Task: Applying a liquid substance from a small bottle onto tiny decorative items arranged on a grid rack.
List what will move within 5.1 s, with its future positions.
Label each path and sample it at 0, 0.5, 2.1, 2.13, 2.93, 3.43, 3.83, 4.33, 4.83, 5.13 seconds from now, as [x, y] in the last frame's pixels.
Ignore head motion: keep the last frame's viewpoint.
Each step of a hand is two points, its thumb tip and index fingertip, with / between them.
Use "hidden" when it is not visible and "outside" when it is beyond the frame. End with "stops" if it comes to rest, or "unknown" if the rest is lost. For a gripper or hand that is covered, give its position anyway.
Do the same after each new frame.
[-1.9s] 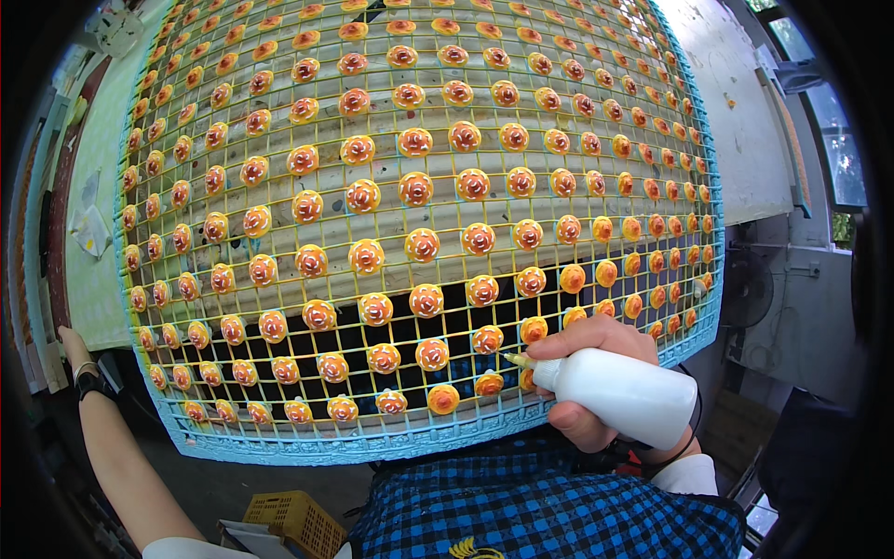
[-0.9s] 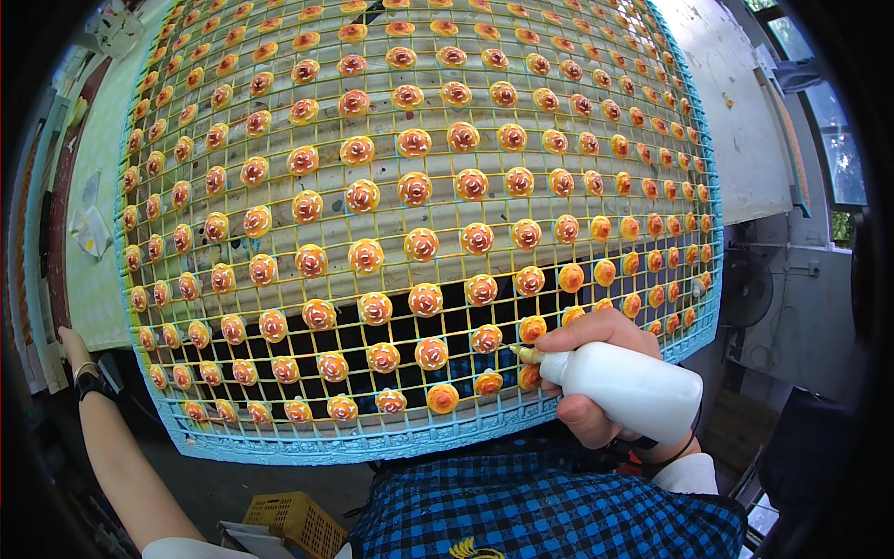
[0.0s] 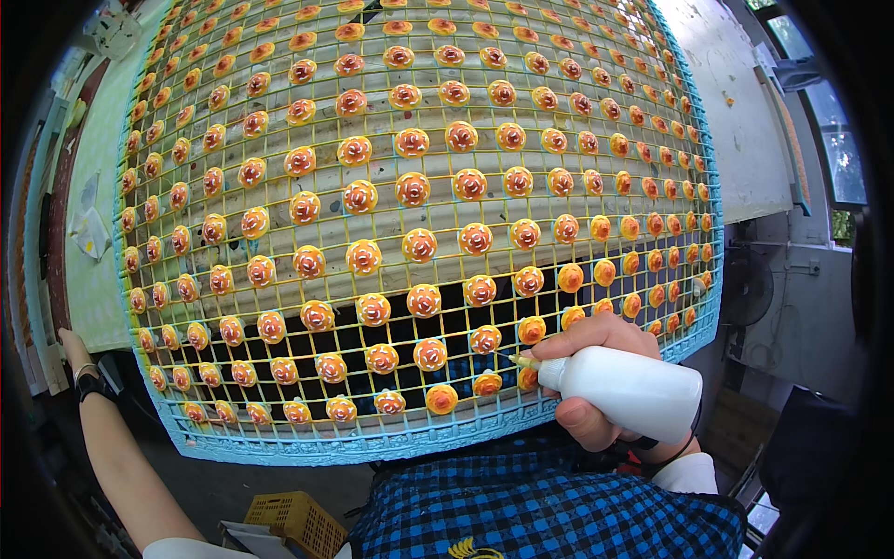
white squeeze bottle with needle tip: [626, 390] [629, 384] [573, 452] [572, 451] [561, 449] [559, 454] [557, 456] [564, 458] [566, 455] [580, 454]
right hand: [550, 411]/[554, 357] [552, 402]/[555, 349] [487, 469]/[503, 397] [487, 468]/[502, 396] [477, 467]/[496, 400] [474, 476]/[489, 407] [472, 476]/[486, 408] [483, 479]/[490, 414] [483, 476]/[495, 412] [495, 476]/[507, 409]

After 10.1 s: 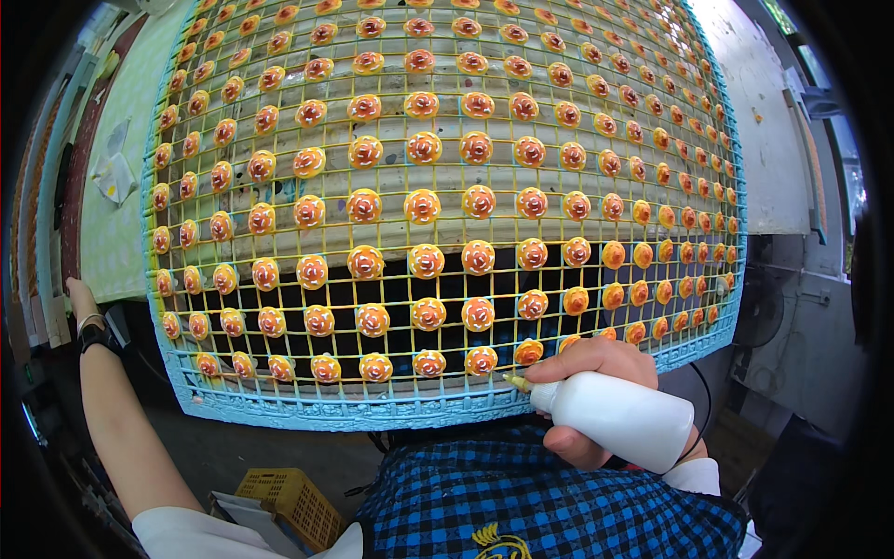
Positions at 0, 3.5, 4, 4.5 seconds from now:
white squeeze bottle with needle tip: [619, 419] [637, 412] [648, 408] [647, 417]
right hand: [533, 447]/[547, 375] [563, 438]/[575, 363] [578, 426]/[583, 362] [573, 435]/[584, 371]

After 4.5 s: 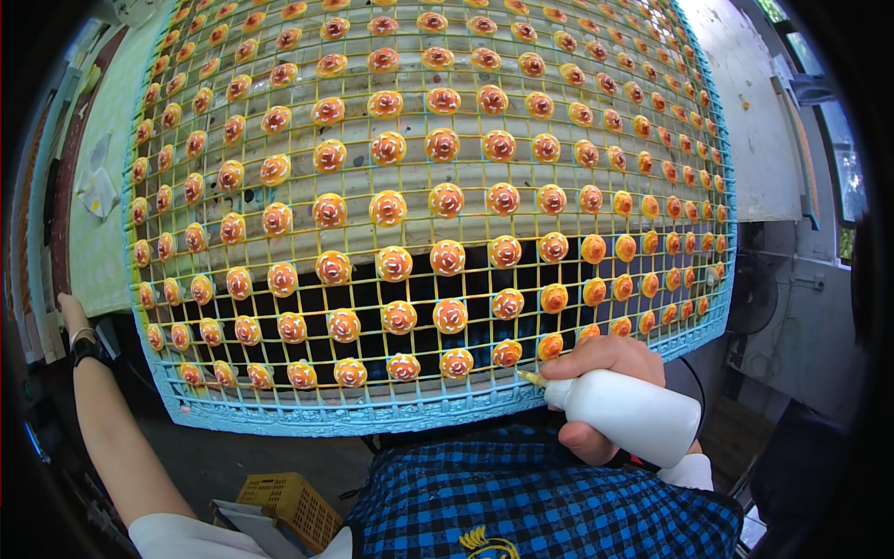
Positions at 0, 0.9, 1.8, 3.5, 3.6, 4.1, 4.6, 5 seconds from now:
right hand: [552, 436]/[563, 369] [539, 435]/[554, 369] [557, 435]/[564, 367] [557, 428]/[575, 360] [557, 426]/[573, 359] [557, 428]/[576, 356] [554, 429]/[565, 359] [561, 428]/[574, 359]

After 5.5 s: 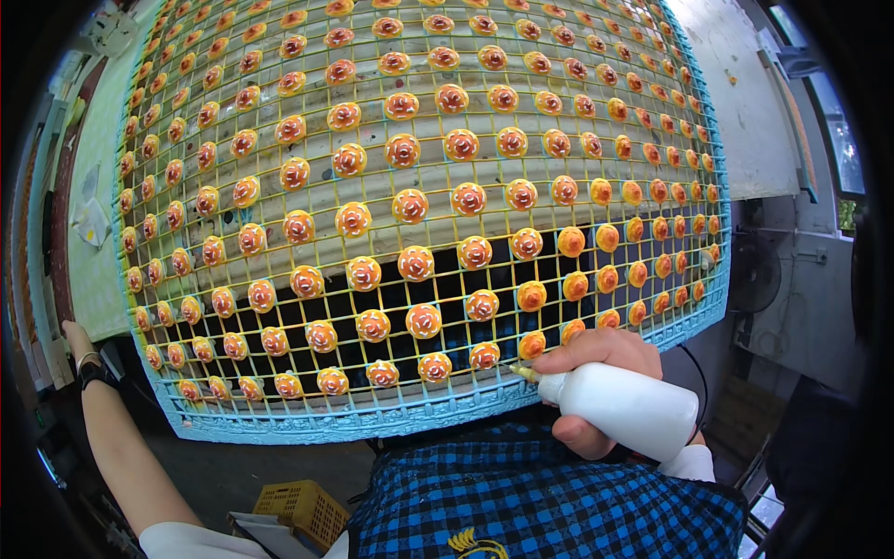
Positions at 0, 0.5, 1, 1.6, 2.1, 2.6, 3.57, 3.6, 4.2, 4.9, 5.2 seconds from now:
white squeeze bottle with needle tip: [624, 408] [622, 412] [622, 414] [638, 413] [660, 353] [658, 349] [649, 362] [649, 362] [665, 361] [661, 357] [669, 353]
left hand: [78, 317]/[95, 309] [80, 317]/[96, 307] [81, 320]/[97, 307] [82, 316]/[96, 302] [83, 296]/[96, 282] [83, 302]/[94, 287] [85, 316]/[89, 304] [85, 316]/[89, 305] [84, 311]/[84, 304] [79, 316]/[77, 314] [77, 316]/[72, 314]
right hand: [546, 432]/[557, 362] [540, 440]/[548, 366] [542, 442]/[552, 370] [556, 445]/[562, 373] [586, 363]/[587, 304] [582, 357]/[587, 302] [574, 373]/[577, 316] [573, 375]/[576, 319] [594, 370]/[591, 328] [587, 370]/[594, 320] [597, 364]/[600, 322]

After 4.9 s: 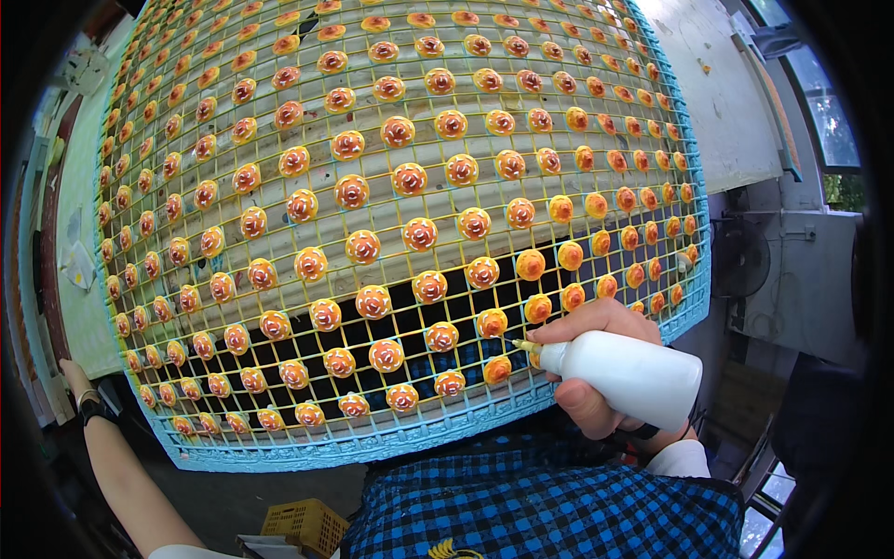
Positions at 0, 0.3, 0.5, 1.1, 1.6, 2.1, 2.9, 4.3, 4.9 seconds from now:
left hand: [75, 352]/[73, 350] [73, 353]/[69, 351] [71, 352]/[66, 353] [68, 350]/[63, 353] [71, 359]/[65, 359] [83, 374]/[78, 376] [81, 363]/[76, 367] [88, 355]/[83, 364] [88, 351]/[86, 362]
right hand: [548, 396]/[557, 342] [558, 390]/[563, 344] [560, 383]/[564, 333] [553, 375]/[555, 324] [558, 374]/[561, 324] [544, 376]/[549, 329] [555, 383]/[558, 331] [546, 397]/[552, 331] [558, 390]/[561, 337]

